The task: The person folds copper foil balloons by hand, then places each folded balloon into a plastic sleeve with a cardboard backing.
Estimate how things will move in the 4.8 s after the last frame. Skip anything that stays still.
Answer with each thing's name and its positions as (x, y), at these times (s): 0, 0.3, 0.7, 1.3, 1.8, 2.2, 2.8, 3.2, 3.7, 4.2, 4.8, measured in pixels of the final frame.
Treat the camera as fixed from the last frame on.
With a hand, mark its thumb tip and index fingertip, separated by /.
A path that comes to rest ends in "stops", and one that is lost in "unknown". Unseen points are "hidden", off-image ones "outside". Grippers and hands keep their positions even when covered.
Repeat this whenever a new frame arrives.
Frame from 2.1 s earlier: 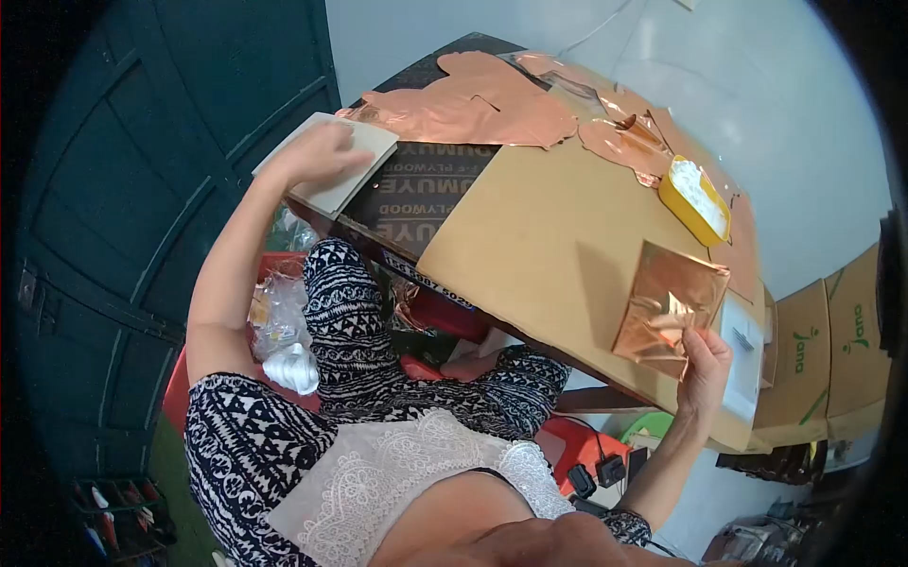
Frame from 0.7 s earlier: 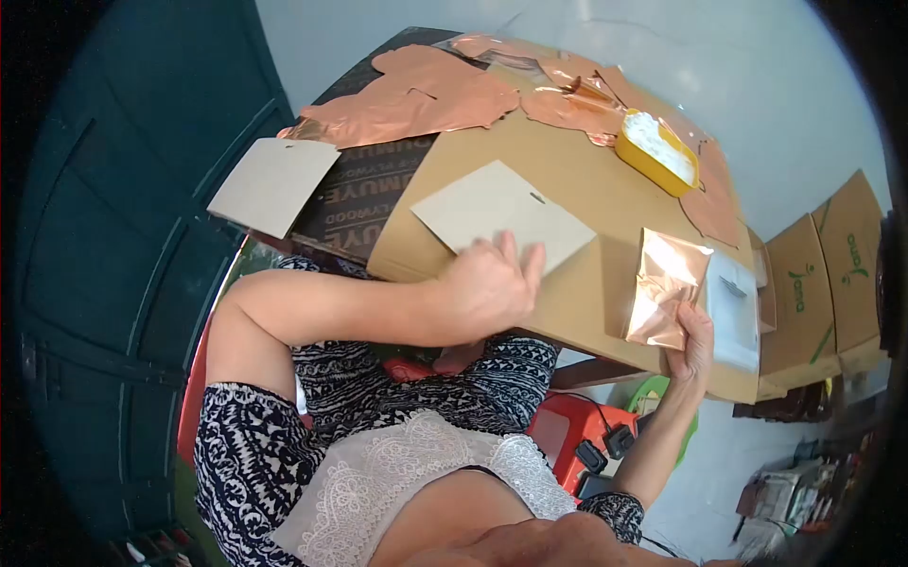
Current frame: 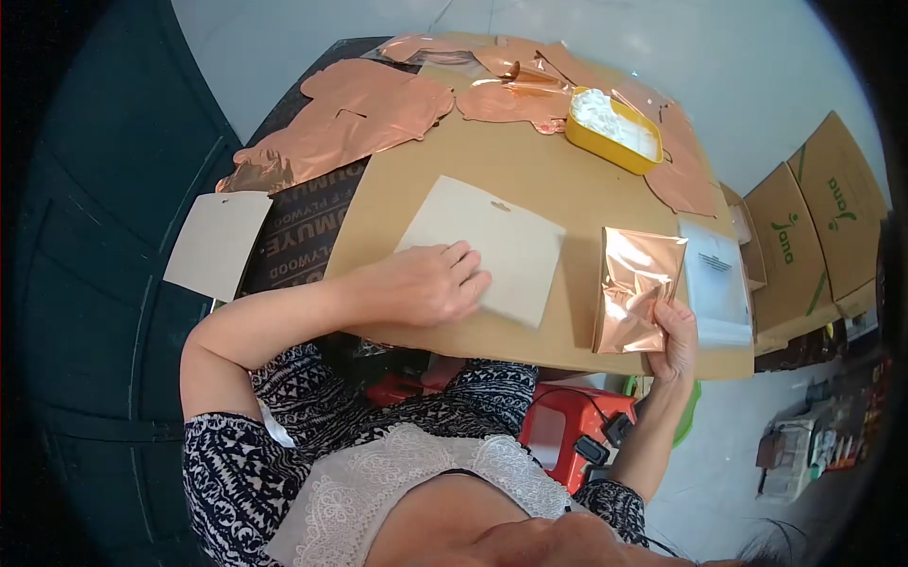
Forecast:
folded copper foil balloon: (638, 291) (642, 299) (658, 303) (666, 299) (670, 297) (668, 295) (648, 296) (535, 253) (464, 248) (478, 244) (474, 243)
cardboard backing card: (480, 251) (467, 230) (474, 265) stops
small white ribbon bundle: hidden hidden hidden hidden hidden (620, 94) (489, 237) hidden hidden hidden hidden
left hand: (462, 308)/(474, 275) (449, 283)/(449, 270) (455, 331)/(450, 309) (555, 107)/(549, 110) (606, 116)/(614, 113) (613, 94)/(613, 93) (473, 243)/(485, 234) (401, 241)/(416, 217) (473, 295)/(482, 189) (481, 304)/(485, 212) (482, 311)/(485, 212)
right hand: (661, 299)/(652, 303) (662, 315)/(654, 311) (669, 323)/(660, 322) (669, 325)/(658, 323) (665, 332)/(656, 325) (665, 329)/(655, 325) (666, 305)/(657, 304) (576, 245)/(574, 250) (487, 222)/(483, 221) (541, 204)/(536, 185) (486, 310)/(505, 235)

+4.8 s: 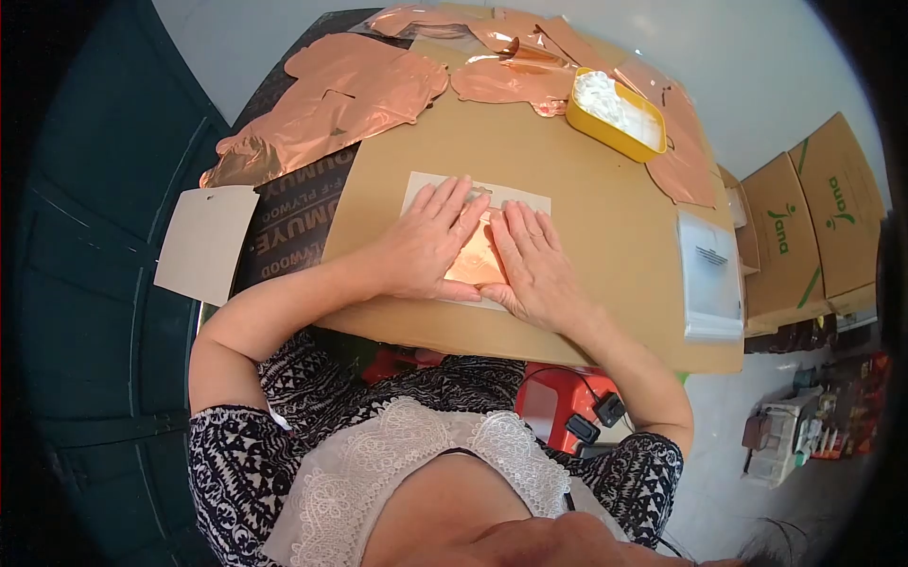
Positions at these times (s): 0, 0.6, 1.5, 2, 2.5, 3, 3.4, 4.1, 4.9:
folded copper foil balloon: (480, 247) (480, 247) (480, 247) (497, 286) (517, 339) (507, 354) (507, 377) (529, 372) (701, 290)
cardboard backing card: (477, 245) (477, 245) (477, 245) (486, 267) (504, 311) (507, 314) (505, 318) (514, 313) (689, 274)
left hand: (477, 294)/(481, 198) (441, 189)/(433, 124) (467, 282)/(479, 199) (475, 307)/(485, 222) (496, 352)/(506, 266) (510, 332)/(512, 258) (544, 286)/(552, 264) (561, 272)/(559, 265) (478, 138)/(466, 150)
right hand: (481, 293)/(501, 221) (481, 290)/(493, 223) (578, 296)/(575, 272) (509, 371)/(496, 384) (519, 350)/(490, 339) (518, 341)/(495, 332) (513, 356)/(486, 360) (518, 355)/(499, 359) (686, 314)/(675, 299)

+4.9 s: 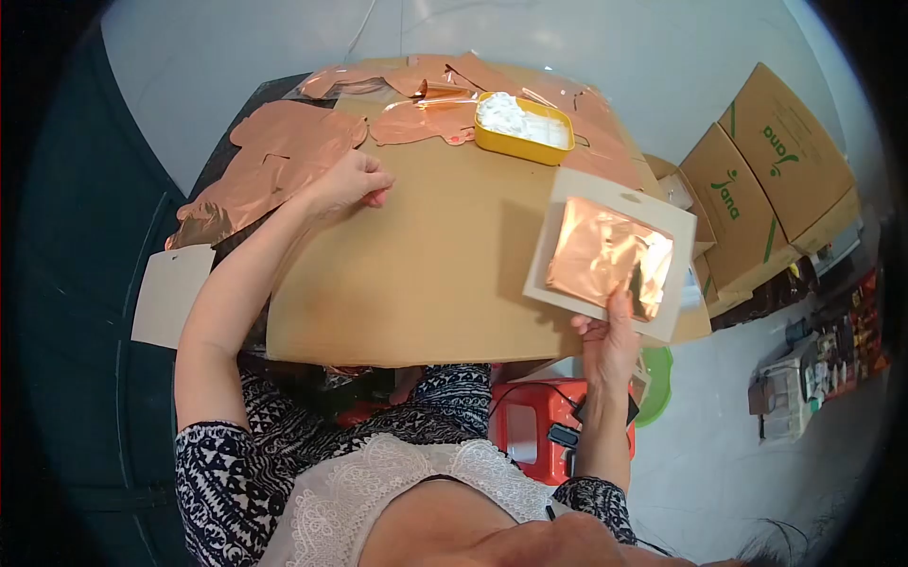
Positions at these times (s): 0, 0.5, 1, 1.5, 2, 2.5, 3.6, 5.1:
folded copper foil balloon: (610, 257) (707, 287) (704, 290) (709, 309) (715, 319) (629, 309) (581, 335) (757, 350)
cardboard backing card: (611, 252) (710, 285) (707, 288) (718, 300) (725, 312) (657, 307) (597, 324) (759, 344)
left hand: (392, 179)/(384, 192) (470, 214)/(465, 212) (504, 233)/(499, 231) (587, 272)/(602, 256) (567, 232)/(574, 218) (514, 206)/(519, 197) (561, 341)/(579, 299) (642, 276)/(642, 256)
right hand: (621, 292)/(608, 282) (705, 323)/(694, 306) (701, 324)/(692, 308) (706, 342)/(698, 323) (708, 359)/(706, 337) (629, 326)/(628, 315) (583, 343)/(601, 314) (744, 380)/(747, 360)

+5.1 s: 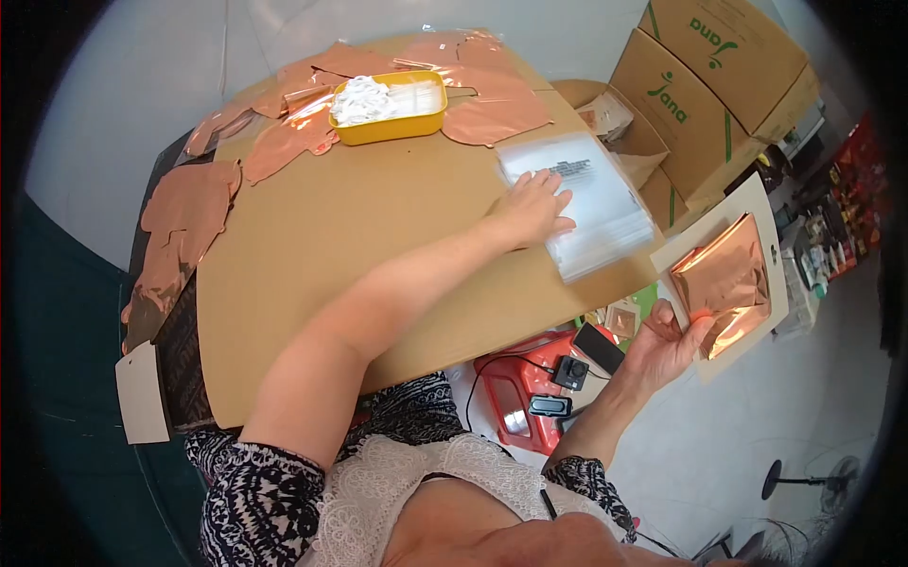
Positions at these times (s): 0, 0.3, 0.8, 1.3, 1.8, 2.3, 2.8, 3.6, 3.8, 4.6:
folded copper foil balloon: (725, 283) (716, 279) (675, 257) (449, 285) (426, 335) (446, 337) (466, 318) (455, 316) (448, 320) (414, 369)
cardboard backing card: (725, 276) (715, 272) (675, 242) (444, 280) (422, 327) (436, 329) (454, 310) (446, 309) (439, 311) (406, 361)
clear plastic sleeve: (579, 201) (576, 203) (460, 237) (272, 316) (277, 316) (279, 312) (277, 316) (286, 311) (289, 312) (295, 319)
left hand: (567, 221)/(563, 197) (562, 218)/(558, 201) (436, 267)/(444, 234) (305, 361)/(285, 343) (321, 335)/(296, 324) (322, 337)/(299, 322) (318, 330)/(301, 327) (319, 330)/(307, 325) (314, 329)/(306, 330) (333, 342)/(325, 348)
right hand: (713, 323)/(714, 298) (710, 322)/(702, 300) (672, 310)/(662, 285) (482, 304)/(477, 280) (455, 342)/(450, 320) (470, 339)/(475, 295) (492, 325)/(497, 283) (480, 330)/(486, 284) (470, 332)/(478, 284) (441, 366)/(435, 342)

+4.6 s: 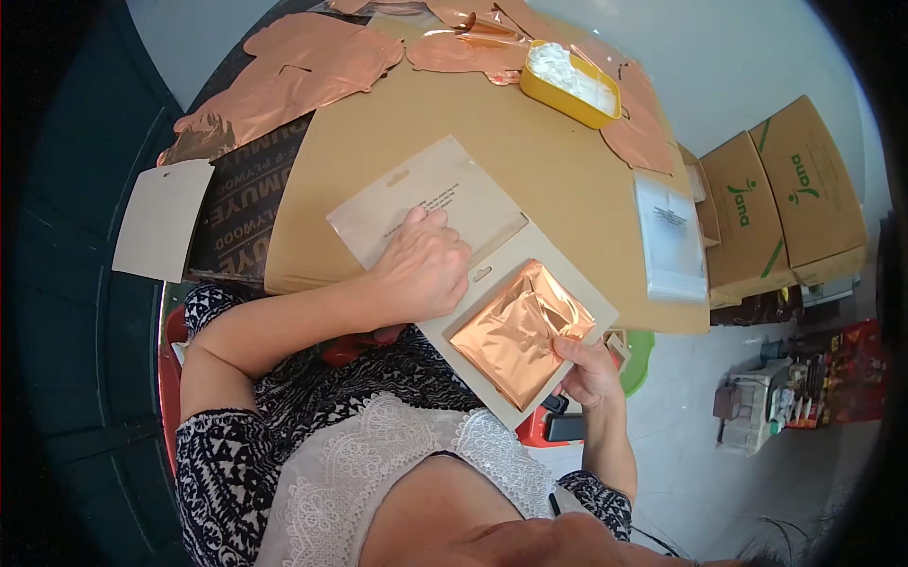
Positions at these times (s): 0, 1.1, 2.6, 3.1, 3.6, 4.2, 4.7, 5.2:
folded copper foil balloon: (521, 332) (489, 318) (463, 306) (447, 287) (435, 300) (426, 298) (418, 306) (418, 315)
cardboard backing card: (516, 320) (489, 308) (468, 296) (454, 276) (441, 287) (431, 285) (423, 292) (424, 300)
clear plastic sleeve: (433, 227) (431, 236) (431, 230) (441, 202) (423, 217) (416, 214) (401, 221) (396, 231)
left hand: (456, 270)/(442, 273) (451, 287)/(447, 277) (424, 296)/(426, 283) (357, 242)/(349, 240) (364, 258)/(385, 274) (378, 274)/(390, 268) (334, 242)/(364, 237) (327, 242)/(362, 237)
right hand: (560, 339)/(548, 313) (522, 330)/(511, 309) (496, 318)/(481, 308) (477, 307)/(460, 306) (464, 320)/(451, 303) (455, 318)/(435, 305) (449, 324)/(432, 307) (453, 332)/(436, 322)

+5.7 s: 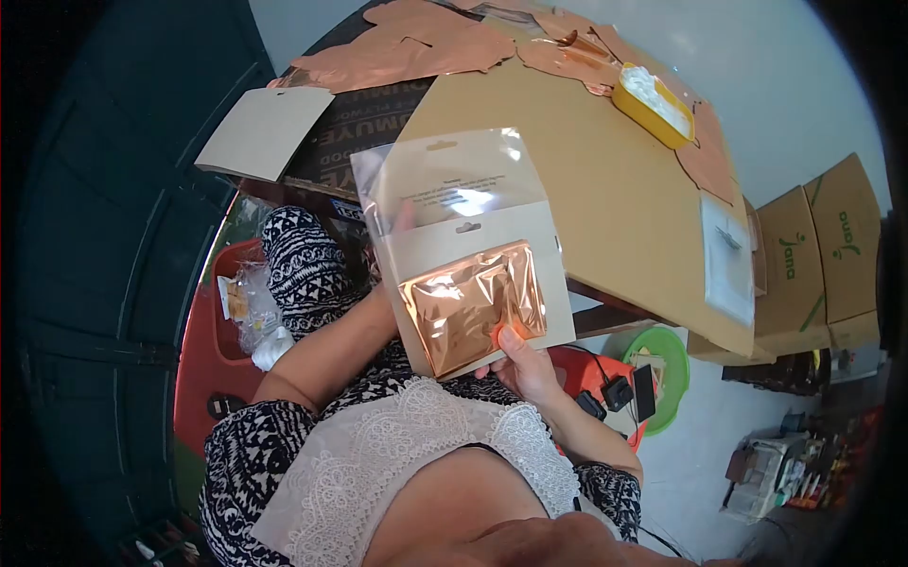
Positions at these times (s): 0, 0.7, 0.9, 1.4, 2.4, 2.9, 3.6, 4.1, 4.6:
folded copper foil balloon: (474, 306) (493, 295) (499, 291) (506, 289) (478, 332) (473, 343) (510, 240) (515, 238) (520, 241)
cardboard backing card: (480, 291) (500, 280) (506, 275) (512, 275) (489, 323) (485, 329) (515, 236) stops
clear plastic sleeve: (457, 213) (492, 207) (503, 205) (508, 208) (500, 264) (490, 297) (514, 228) stops
left hand: (395, 202)/(468, 197) (405, 198)/(479, 203) (399, 206)/(460, 219) (435, 244)/(463, 251) (444, 296)/(455, 291) (430, 333)/(443, 328) (465, 244)/(473, 253) (475, 247)/(482, 266) (472, 248)/(476, 280)
right hand: (510, 328)/(487, 327) (525, 318)/(506, 313) (528, 314)/(511, 308) (534, 310)/(518, 299) (545, 307)/(535, 295) (529, 338)/(524, 327) (628, 276)/(569, 279) (539, 291)/(513, 300) (535, 289)/(519, 304)

